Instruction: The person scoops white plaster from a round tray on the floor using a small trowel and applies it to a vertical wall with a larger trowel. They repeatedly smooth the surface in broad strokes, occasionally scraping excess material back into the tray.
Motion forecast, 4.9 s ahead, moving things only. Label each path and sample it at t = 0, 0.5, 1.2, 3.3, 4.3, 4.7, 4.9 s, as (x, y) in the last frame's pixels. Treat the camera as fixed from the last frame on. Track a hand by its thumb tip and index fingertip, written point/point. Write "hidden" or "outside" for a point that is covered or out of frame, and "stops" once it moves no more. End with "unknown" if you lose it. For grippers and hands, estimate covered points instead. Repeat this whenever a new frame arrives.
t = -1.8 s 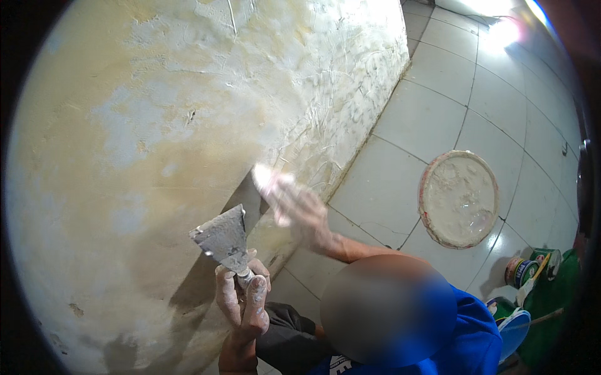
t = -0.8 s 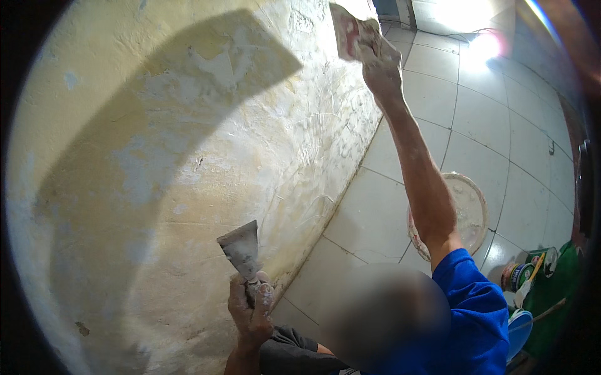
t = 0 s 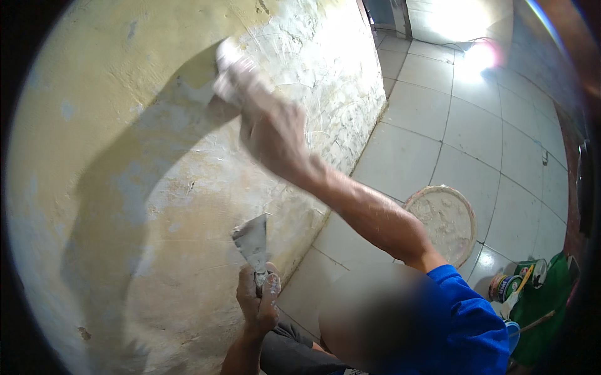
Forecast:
small metal putty knife: (254, 250) (235, 260) (181, 316) (206, 279) (210, 273) (209, 270) (225, 264)
wide plastering trowel with red grip: (235, 73) (234, 83) (187, 182) (329, 16) (319, 24) (284, 90) (355, 53)
left hand: (268, 276)/(261, 264) (259, 281)/(250, 266) (238, 333)/(203, 296) (238, 296)/(219, 274) (243, 289)/(228, 267) (240, 287)/(225, 266) (249, 286)/(235, 262)
right hand: (253, 103)/(243, 78) (284, 104)/(249, 85) (224, 190)/(189, 170) (337, 30)/(331, 19) (325, 37)/(318, 23) (314, 93)/(299, 72) (356, 34)/(349, 47)

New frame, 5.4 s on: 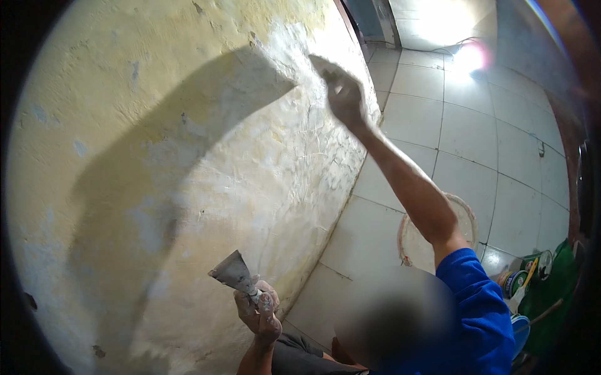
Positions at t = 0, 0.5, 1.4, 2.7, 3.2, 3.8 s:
small metal putty knife: (239, 278) (239, 282) (228, 292) (230, 280) (231, 289) (238, 288)
wide plastering trowel with red grip: (325, 71) (248, 193) (303, 149) (311, 102) (328, 83) (312, 117)
left hand: (265, 297)/(253, 277) (258, 301)/(242, 286) (260, 309)/(243, 285) (258, 298)/(243, 278) (264, 307)/(243, 285) (267, 304)/(247, 283)
right hand: (325, 77)/(314, 65) (275, 190)/(253, 177) (319, 159)/(310, 147) (328, 119)/(317, 104) (345, 98)/(338, 84) (330, 134)/(317, 122)

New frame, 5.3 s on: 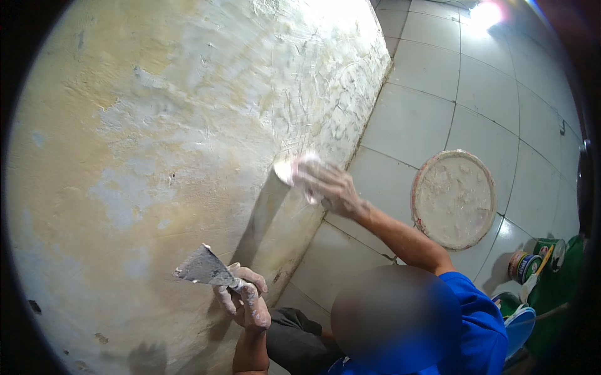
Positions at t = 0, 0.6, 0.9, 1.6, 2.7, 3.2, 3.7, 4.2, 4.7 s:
small metal putty knife: (213, 272) (188, 302) (179, 309) (191, 306) (227, 260) (235, 248) (234, 242) stops
wide plastering trowel with red grip: (299, 173) (303, 179) (322, 214) (260, 240) outside (278, 62) (223, 67) (170, 38) outside
left hand: (247, 292)/(227, 272) (229, 312)/(204, 287) (223, 316)/(198, 292) (232, 326)/(206, 293) (253, 285)/(242, 259) (262, 278)/(251, 252) (256, 267)/(249, 245) stops
right hand: (305, 187)/(293, 174) (315, 189)/(304, 177) (322, 226)/(315, 212) (279, 249)/(268, 233) outside (300, 55)/(267, 46) (267, 56)/(222, 44) (229, 38)/(189, 23) outside

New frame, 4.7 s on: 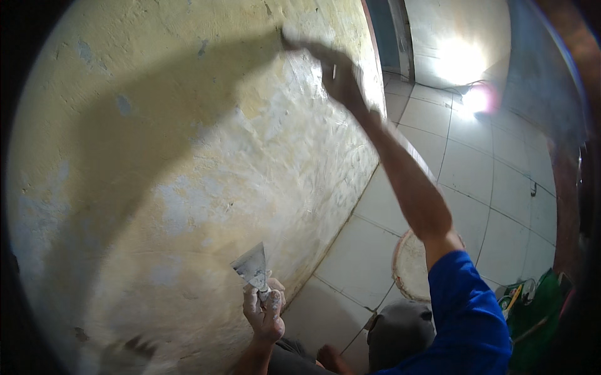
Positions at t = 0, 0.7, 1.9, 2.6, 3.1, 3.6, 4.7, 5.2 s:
small metal putty knife: (254, 271) (241, 275) (392, 271) (418, 266) (430, 259) (428, 260) (408, 253) (424, 260)
wide plastering trowel with red grip: (298, 45) (284, 144) (470, 265) (471, 274) (469, 275) (447, 271) (458, 260) (453, 266)
left hand: (274, 292)/(265, 275) (260, 294)/(248, 277) (380, 281)/(382, 272) (410, 276)/(411, 267) (425, 268)/(424, 259) (420, 267)/(421, 259) (397, 264)/(399, 252) (408, 273)/(411, 262)
right hand: (318, 61)/(307, 50) (300, 166)/(289, 150) (474, 270)/(475, 268) (473, 277)/(475, 274) (469, 281)/(471, 276) (455, 274)/(452, 272) (460, 266)/(459, 256) (454, 272)/(453, 264)

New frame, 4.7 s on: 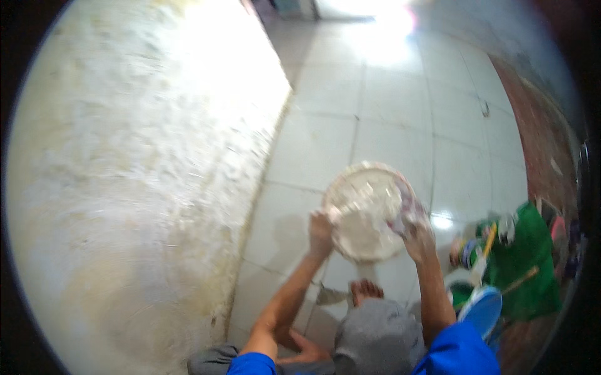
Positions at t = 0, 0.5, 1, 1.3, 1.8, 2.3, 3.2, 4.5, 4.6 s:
small metal putty knife: (342, 211) (362, 215) (362, 218) (302, 161) hidden hidden hidden hidden hidden
wide plastering trowel with red grip: (406, 210) (403, 215) (398, 212) (376, 175) (267, 37) (218, 13) outside hidden hidden
left hand: (332, 226)/(329, 213) (348, 234)/(347, 221) (351, 234)/(347, 219) (301, 183)/(294, 186) unknown
right hand: (409, 218)/(405, 205) (406, 223)/(402, 212) (387, 228)/(395, 217) (369, 193)/(374, 176) (274, 34)/(274, 32) (218, 2)/(219, 16) outside unknown

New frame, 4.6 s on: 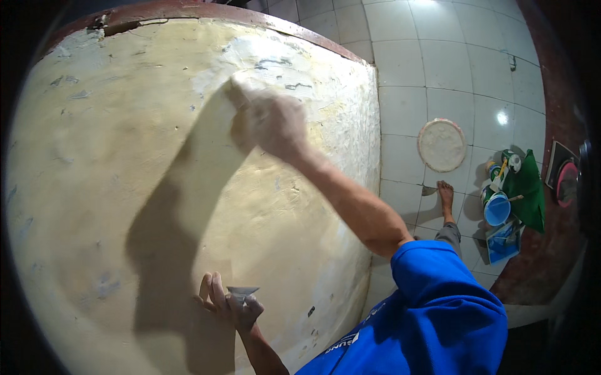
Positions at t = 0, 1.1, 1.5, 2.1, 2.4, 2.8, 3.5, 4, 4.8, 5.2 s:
small metal putty knife: (242, 294) (242, 315) (238, 309) (246, 304) (243, 299) (249, 292) (247, 299) (251, 301) (247, 312) (246, 313)
wide plastering trowel with red grip: (246, 105) (285, 129) (351, 120) (303, 137) (280, 158) (365, 98) (264, 185) (277, 212) (340, 126) (193, 171)
left hand: (241, 295)/(230, 286) (243, 316)/(236, 305) (242, 311)/(229, 302) (246, 309)/(235, 297) (241, 301)/(232, 297) (249, 297)/(235, 288) (246, 301)/(237, 296) (249, 302)/(236, 296) (249, 311)/(237, 306) (249, 310)/(235, 306)
right hand: (249, 108)/(252, 112) (287, 147)/(286, 133) (357, 129)/(351, 128) (306, 146)/(302, 129) (290, 161)/(282, 153) (365, 96)/(361, 93) (269, 183)/(256, 180) (277, 216)/(266, 199) (346, 112)/(336, 123) (199, 188)/(194, 172)

